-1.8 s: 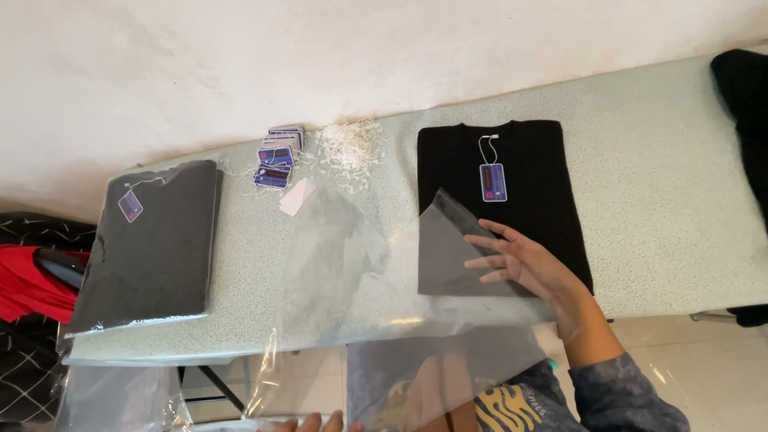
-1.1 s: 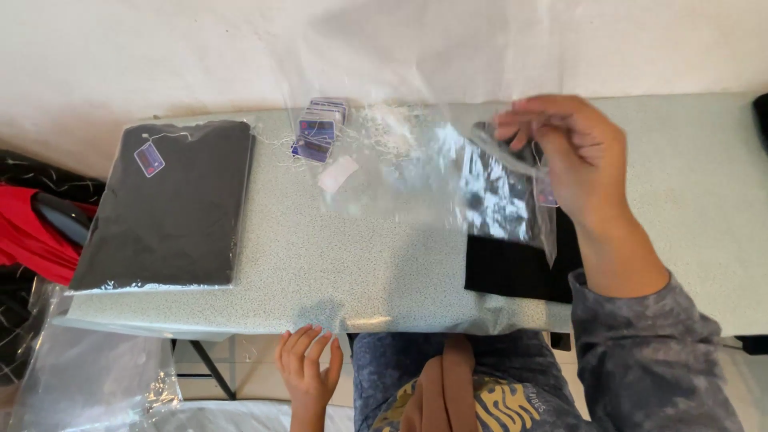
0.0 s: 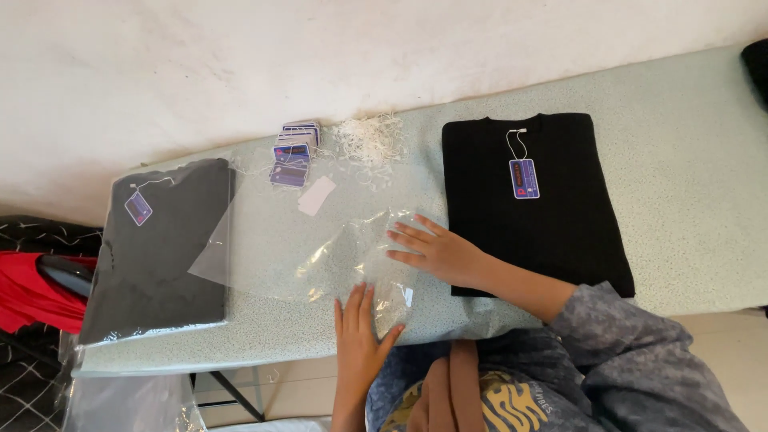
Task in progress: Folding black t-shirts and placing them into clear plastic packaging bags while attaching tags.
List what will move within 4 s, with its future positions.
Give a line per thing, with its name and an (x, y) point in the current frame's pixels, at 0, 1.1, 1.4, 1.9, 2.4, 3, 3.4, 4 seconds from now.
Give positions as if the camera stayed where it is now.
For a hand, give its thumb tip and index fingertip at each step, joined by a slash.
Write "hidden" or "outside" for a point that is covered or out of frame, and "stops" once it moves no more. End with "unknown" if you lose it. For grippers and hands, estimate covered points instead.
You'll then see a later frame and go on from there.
clear plastic packaging bag: (312, 234) (326, 238) (329, 240) (321, 239) (314, 240) (326, 233) (337, 228) (330, 225)
folded black t-shirt with hang tag: (534, 206) (556, 219) (556, 219) (560, 211) (554, 232) (563, 208) (553, 199) (541, 210)
left hand: (403, 324)/(371, 287) (414, 264)/(405, 261) (436, 264)/(405, 263) (433, 256)/(405, 256) (410, 247)/(406, 252) (417, 229)/(414, 225) (424, 203)/(426, 200) (415, 204)/(417, 200)
right hand: (421, 253)/(388, 253) (650, 229)/(653, 217) (626, 187)/(643, 189) (570, 150)/(580, 135) (488, 215)/(504, 195) (520, 180)/(518, 155) (526, 163)/(521, 144) (515, 194)/(498, 175)

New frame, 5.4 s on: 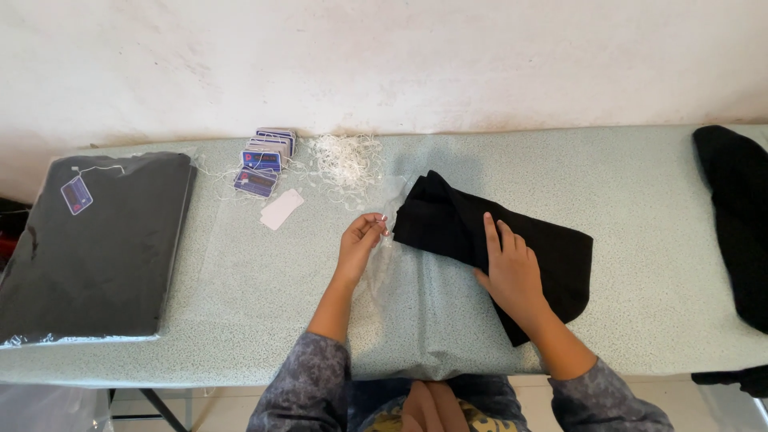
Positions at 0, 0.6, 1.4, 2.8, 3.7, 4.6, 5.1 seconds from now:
clear plastic packaging bag: (296, 246) (295, 250) (300, 252) (307, 258) (305, 261) stops
folded black t-shirt with hang tag: (498, 250) (493, 262) (492, 262) (470, 277) (455, 273) (446, 266) (441, 263)
left hand: (382, 222)/(386, 218) (379, 221)/(382, 216) (396, 232)/(399, 226) (392, 228)/(378, 206) (396, 231)/(379, 198) (430, 340)/(409, 289) (421, 332)/(428, 297)
right hand: (478, 272)/(488, 216) (496, 306)/(470, 275) (442, 293)/(416, 272) (444, 204)/(448, 185) (425, 231)/(423, 202) (500, 323)/(510, 278) (447, 246)/(447, 216)

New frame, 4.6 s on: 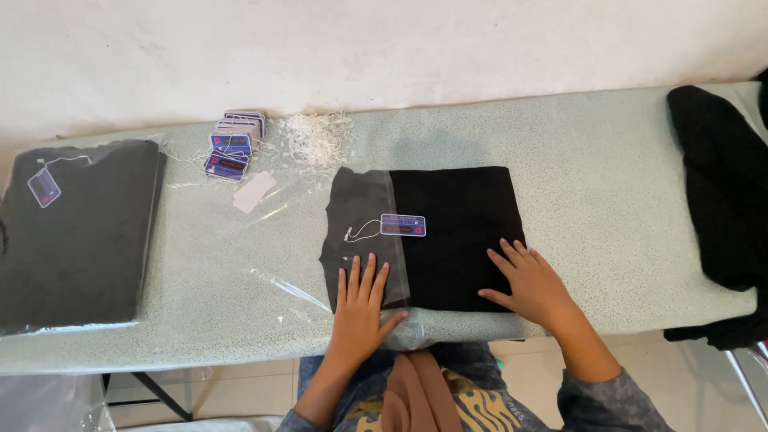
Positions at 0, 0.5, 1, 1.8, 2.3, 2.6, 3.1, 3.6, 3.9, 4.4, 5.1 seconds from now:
clear plastic packaging bag: (283, 244) (284, 246) (276, 252) (268, 258) (267, 259) (267, 263) (268, 263) (269, 262) (259, 262) (287, 283) (280, 288)
folded black t-shirt with hang tag: (426, 240) (421, 237) (417, 250) (390, 252) (359, 255) (354, 260) (351, 261) (342, 261) (310, 264) (343, 281) (288, 284)
left hand: (409, 312)/(387, 263) (401, 305)/(406, 270) (403, 327)/(408, 300) (363, 308)/(345, 278) (366, 309)/(347, 271) (367, 312)/(348, 276) (380, 302)/(372, 269) (380, 298)/(383, 288) (363, 295)/(371, 285) (403, 332)/(407, 324) (417, 344)/(410, 314)
right hand: (480, 293)/(489, 249) (427, 220)/(425, 190) (419, 242)/(417, 206) (418, 271)/(405, 227) (385, 281)/(370, 240) (382, 292)/(371, 254) (383, 285)/(367, 247) (381, 292)/(360, 259) (335, 282)/(327, 253) (395, 322)/(369, 288) (337, 328)/(311, 295)

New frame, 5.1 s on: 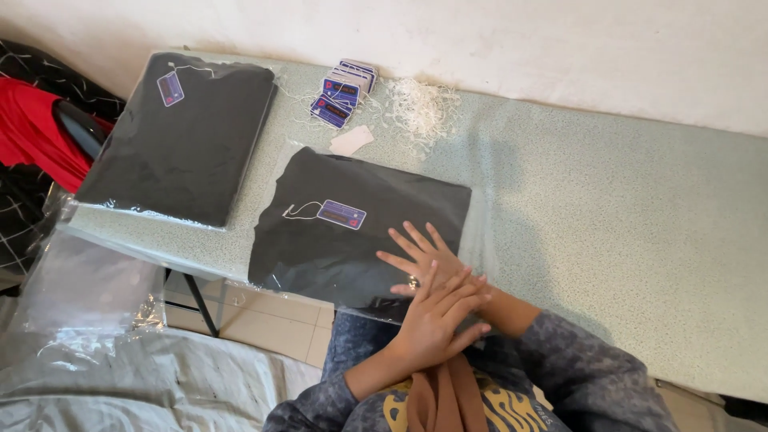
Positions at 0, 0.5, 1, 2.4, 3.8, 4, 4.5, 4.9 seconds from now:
clear plastic packaging bag: (360, 236) (371, 238) (359, 240) (447, 252) (514, 188) (512, 190) (500, 197) (501, 200)
folded black t-shirt with hang tag: (360, 236) (367, 237) (351, 238) (448, 251) (522, 184) (522, 186) (506, 193) (508, 196)
left hand: (490, 325)/(489, 295) (307, 262)/(273, 238) (315, 265)/(280, 239) (387, 292)/(372, 252) (431, 279)/(440, 271) (427, 273)/(430, 269) (397, 272)/(407, 261) (410, 270)/(413, 272)
right hand: (394, 291)/(378, 253) (419, 304)/(412, 242) (406, 304)/(400, 243) (516, 223)/(499, 211) (557, 326)/(561, 295) (556, 319)/(556, 294) (549, 316)/(549, 309) (566, 310)/(565, 306)

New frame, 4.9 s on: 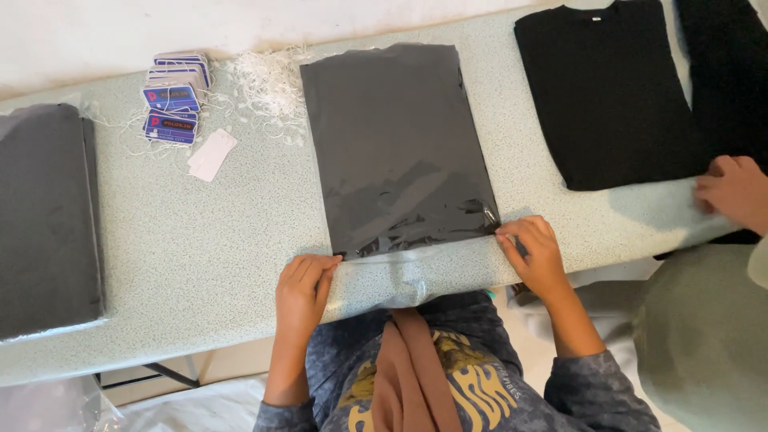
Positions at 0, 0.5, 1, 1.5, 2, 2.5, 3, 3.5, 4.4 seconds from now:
clear plastic packaging bag: (398, 154) (399, 148) (389, 150) (387, 152) (392, 147) (399, 149) (406, 150) (435, 141) (419, 235)
folded black t-shirt with hang tag: (398, 151) (398, 149) (390, 149) (391, 150) (392, 146) (397, 146) (396, 146) (401, 129) (419, 229)
left hand: (335, 265)/(338, 267) (330, 248)/(325, 256) (331, 251)/(324, 259) (344, 244)/(319, 226) (388, 240)/(368, 225) (344, 252)/(315, 240) (460, 243)/(470, 220) (448, 75)/(449, 74) (323, 285)/(316, 267)
right hand: (500, 237)/(497, 234) (497, 219)/(497, 219) (488, 209)/(507, 196) (414, 219)/(410, 219) (437, 212)/(433, 212) (518, 202)/(513, 204) (543, 213)/(538, 212) (543, 214)/(540, 210) (498, 265)/(484, 282)

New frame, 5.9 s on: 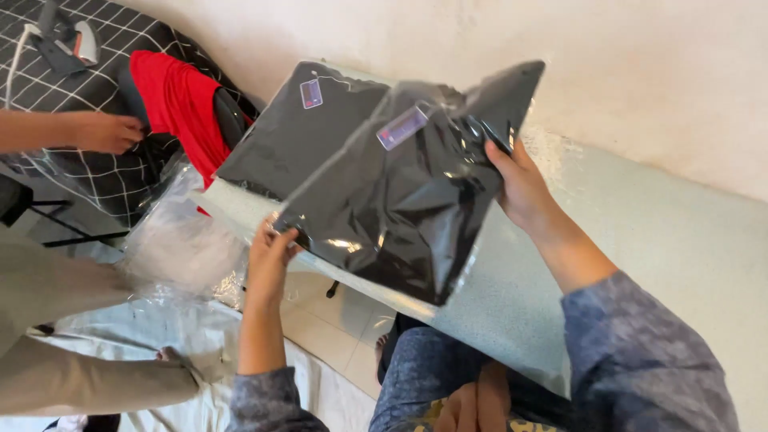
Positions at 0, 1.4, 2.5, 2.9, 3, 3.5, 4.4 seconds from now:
clear plastic packaging bag: (402, 192) (344, 137) stops
folded black t-shirt with hang tag: (402, 192) (344, 137) stops
folded black t-shirt without tag: outside outside (688, 319) (610, 303) stops
left hand: (294, 230)/(283, 214) (599, 204)/(606, 193) (596, 366)/(607, 359) (529, 357)/(518, 352) (534, 360)/(529, 351) (576, 358)/(576, 308) (572, 358)/(574, 307)
right hand: (490, 144)/(489, 126) (587, 406)/(563, 353) (610, 329)/(635, 304) (549, 347)/(563, 308) (547, 346)/(562, 306) (641, 359)/(678, 329) (599, 312)/(602, 275)

